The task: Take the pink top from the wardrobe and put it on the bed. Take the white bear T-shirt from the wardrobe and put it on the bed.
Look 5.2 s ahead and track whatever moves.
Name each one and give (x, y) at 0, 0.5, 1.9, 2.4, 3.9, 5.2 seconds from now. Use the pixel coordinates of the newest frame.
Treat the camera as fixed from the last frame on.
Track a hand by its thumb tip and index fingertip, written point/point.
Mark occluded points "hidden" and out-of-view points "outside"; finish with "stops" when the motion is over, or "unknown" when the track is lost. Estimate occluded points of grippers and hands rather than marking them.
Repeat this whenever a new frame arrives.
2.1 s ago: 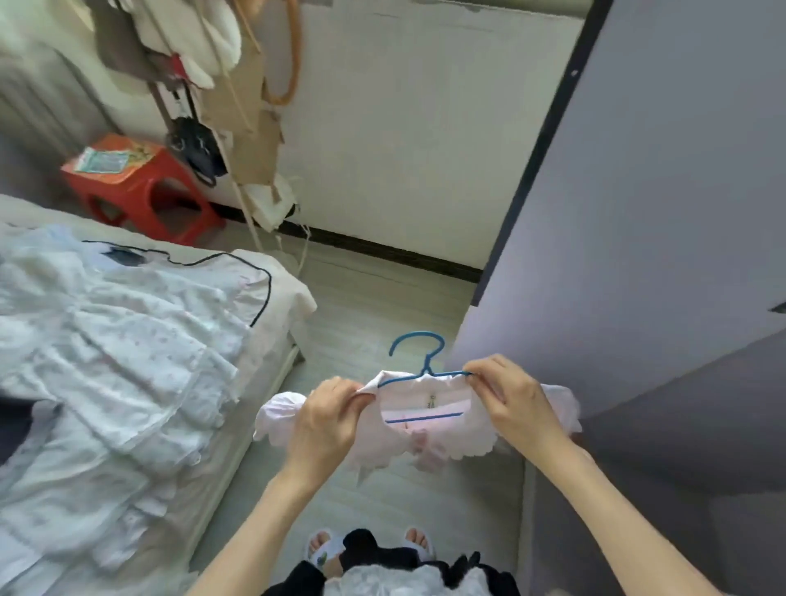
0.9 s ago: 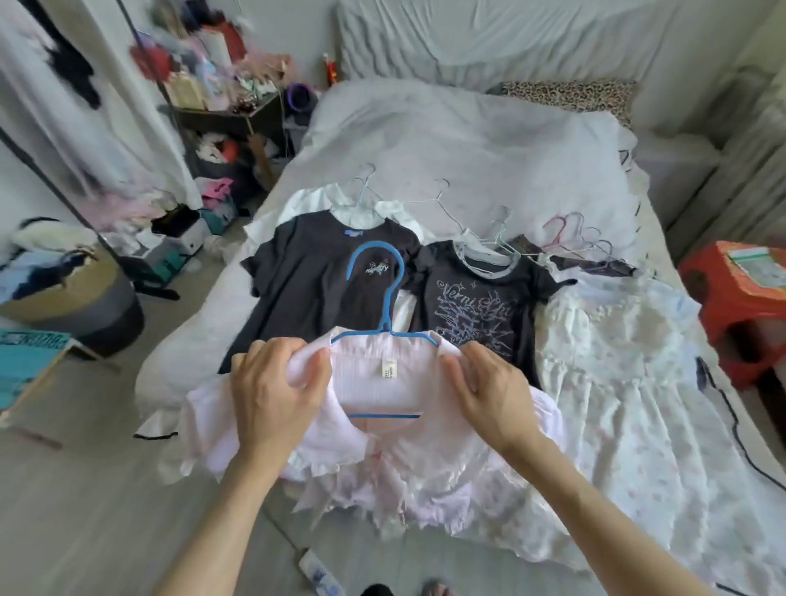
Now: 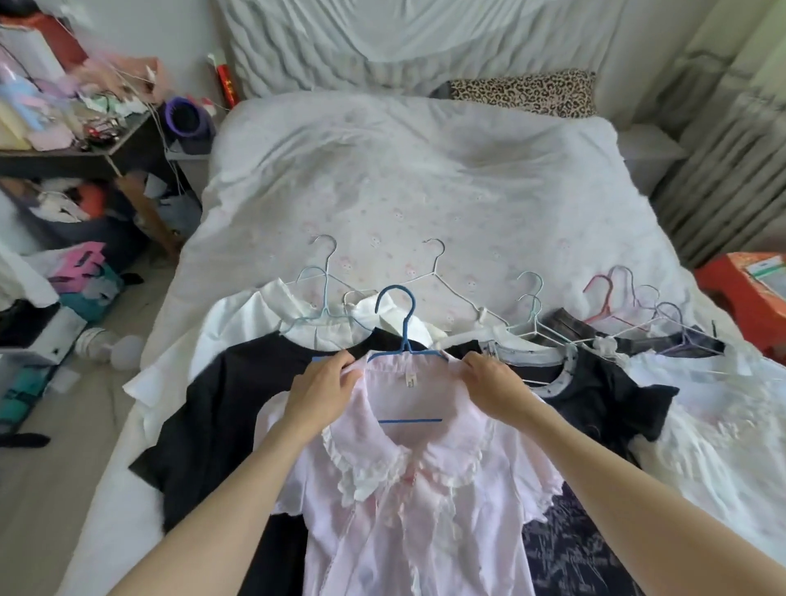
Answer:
pink ruffled top on blue hanger: (408, 504) (407, 434) hidden hidden hidden hidden
left hand: (353, 364)/(347, 365) (374, 333)/(373, 322) unknown
right hand: (467, 363)/(468, 371) (464, 348)/(460, 337) unknown

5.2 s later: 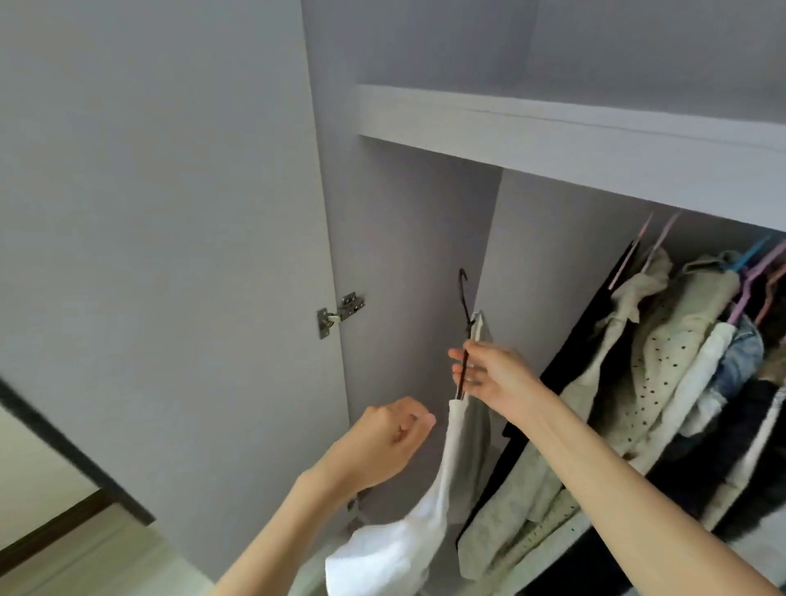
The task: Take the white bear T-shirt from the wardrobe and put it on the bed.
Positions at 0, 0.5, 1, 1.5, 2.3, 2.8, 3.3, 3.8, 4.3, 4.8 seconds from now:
white bear T-shirt on dark hanger: (424, 516) outside outside hidden hidden hidden hidden hidden hidden hidden
left hand: (431, 414)/(429, 429) (255, 524)/(271, 478) outside unknown
right hand: (462, 348)/(458, 347) (365, 479)/(394, 509) outside outside unknown

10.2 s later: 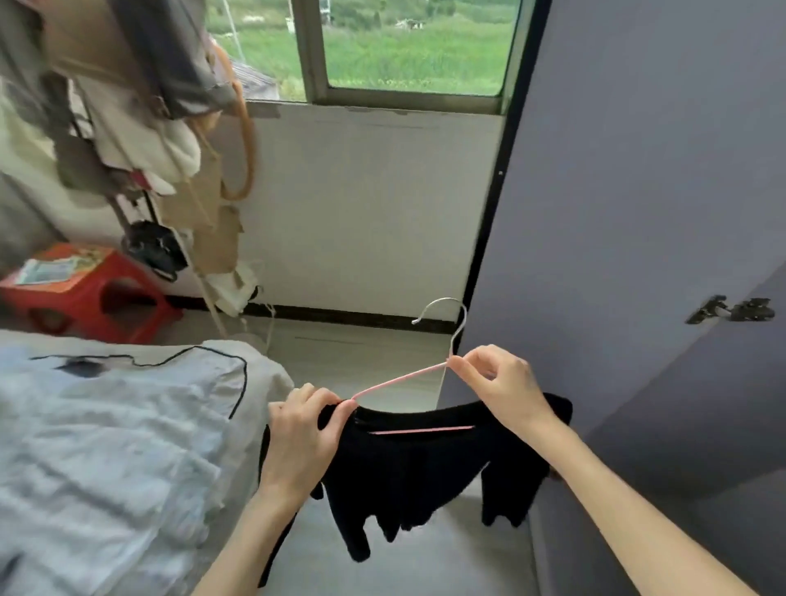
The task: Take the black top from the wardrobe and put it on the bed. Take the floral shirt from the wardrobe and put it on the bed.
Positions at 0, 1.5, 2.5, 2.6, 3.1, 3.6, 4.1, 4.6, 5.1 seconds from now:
black long-sleeved top on pink hanger: (411, 473) outside outside outside outside stops
left hand: (352, 400)/(341, 415) outside outside outside outside outside/(2, 345) (215, 341)/(238, 313) (526, 481)/(551, 451) outside
right hand: (452, 355)/(458, 375) outside outside outside outside (51, 339)/(86, 315) (290, 366)/(335, 329) (642, 558)/(712, 531) outside

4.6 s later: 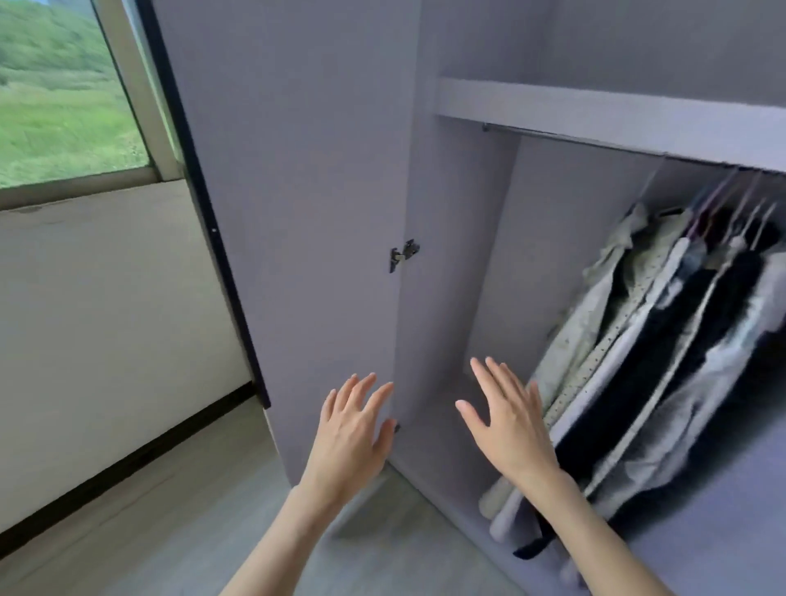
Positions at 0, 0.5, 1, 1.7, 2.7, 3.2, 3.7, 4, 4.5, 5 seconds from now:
cream floral shirt on lilac hanger: (577, 338) (577, 338) (577, 338) (580, 335) (512, 384) (473, 468) (347, 495) (217, 566) outside hidden
left hand: (389, 418)/(389, 391) (511, 348)/(510, 342) (601, 282)/(599, 270) (623, 249)/(627, 248) (516, 329)/(522, 320) (403, 401)/(405, 396) (232, 516)/(240, 503) outside outside unknown
right hand: (459, 398)/(471, 362) (597, 341)/(619, 315) (648, 298)/(664, 278) (666, 272)/(685, 250) (521, 280)/(515, 287) (440, 357)/(442, 372) (296, 416)/(312, 429) (157, 466)/(187, 479) outside unknown

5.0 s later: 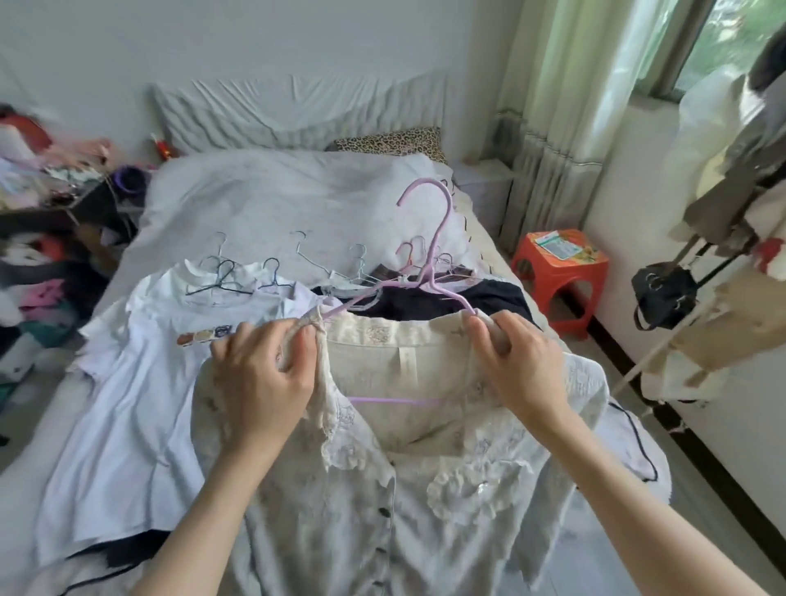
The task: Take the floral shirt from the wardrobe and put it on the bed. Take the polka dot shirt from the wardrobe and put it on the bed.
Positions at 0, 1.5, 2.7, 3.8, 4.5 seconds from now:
cream floral shirt on lilac hanger: (393, 492) (357, 331) (350, 335) hidden hidden
left hand: (303, 325)/(299, 330) (331, 270)/(326, 275) (393, 299)/(401, 281) unknown
right hand: (475, 316)/(507, 350) (386, 270)/(388, 277) (443, 329)/(469, 320) unknown

